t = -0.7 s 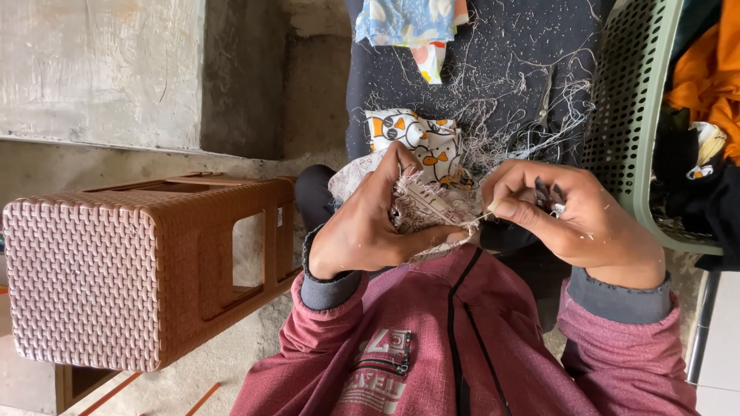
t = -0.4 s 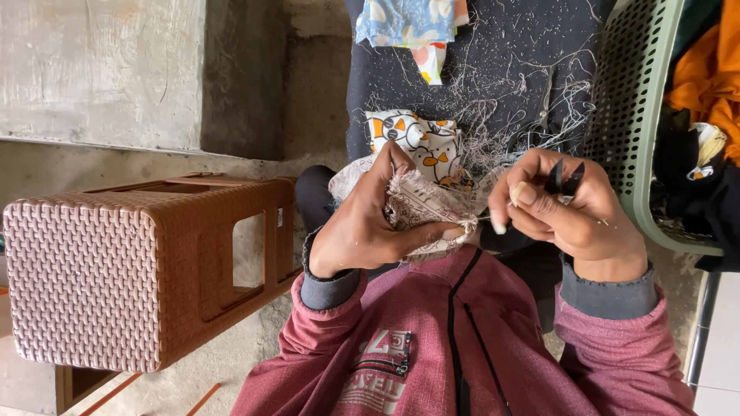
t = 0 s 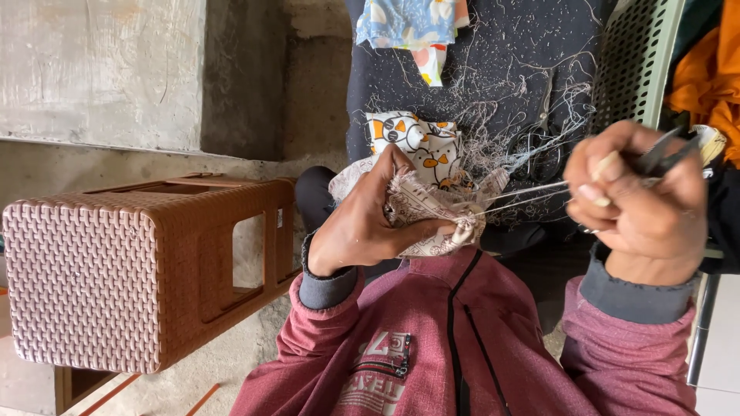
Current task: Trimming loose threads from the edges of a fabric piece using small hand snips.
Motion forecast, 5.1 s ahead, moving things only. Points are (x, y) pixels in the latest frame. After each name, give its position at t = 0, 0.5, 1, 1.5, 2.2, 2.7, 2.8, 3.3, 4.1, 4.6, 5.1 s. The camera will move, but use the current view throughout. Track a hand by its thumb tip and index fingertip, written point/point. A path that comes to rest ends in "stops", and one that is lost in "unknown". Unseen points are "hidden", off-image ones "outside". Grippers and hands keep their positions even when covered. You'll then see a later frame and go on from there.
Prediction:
cream and maroon patterned fabric piece: (421, 208) (412, 204) (421, 197) (447, 203) (470, 210) (456, 206) (456, 209) (454, 222) (457, 225) (463, 208) (459, 202)
small black thread snips: (661, 157) (606, 163) (562, 168) (574, 185) (620, 202) (627, 235) (633, 236) (616, 236) (583, 235) (613, 213) (634, 222)
left hand: (448, 225)/(419, 182) (403, 198)/(373, 156) (434, 204)/(403, 169) (422, 198)/(392, 177) (459, 200)/(432, 203) (499, 230)/(434, 184) (501, 238)/(428, 194) (507, 264)/(442, 212) (496, 260)/(449, 216) (515, 236)/(441, 189) (500, 212)/(415, 175)

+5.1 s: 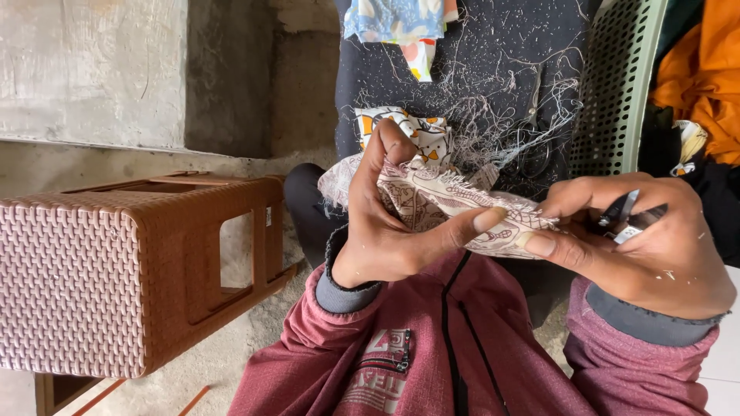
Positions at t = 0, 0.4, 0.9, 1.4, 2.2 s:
cream and maroon patterned fabric piece: (451, 201) (451, 200) (464, 207) (457, 197) (490, 203)
small black thread snips: (624, 220) (652, 227) (630, 225) (670, 210) (713, 200)
left hand: (494, 212)/(406, 174) (478, 207)/(387, 175) (456, 194)/(367, 175) (396, 181)/(355, 156) (390, 165)/(406, 158)
right hand: (533, 238)/(541, 229) (543, 234)/(547, 221) (539, 246)/(545, 233) (556, 212)/(572, 207) (612, 199)/(611, 206)

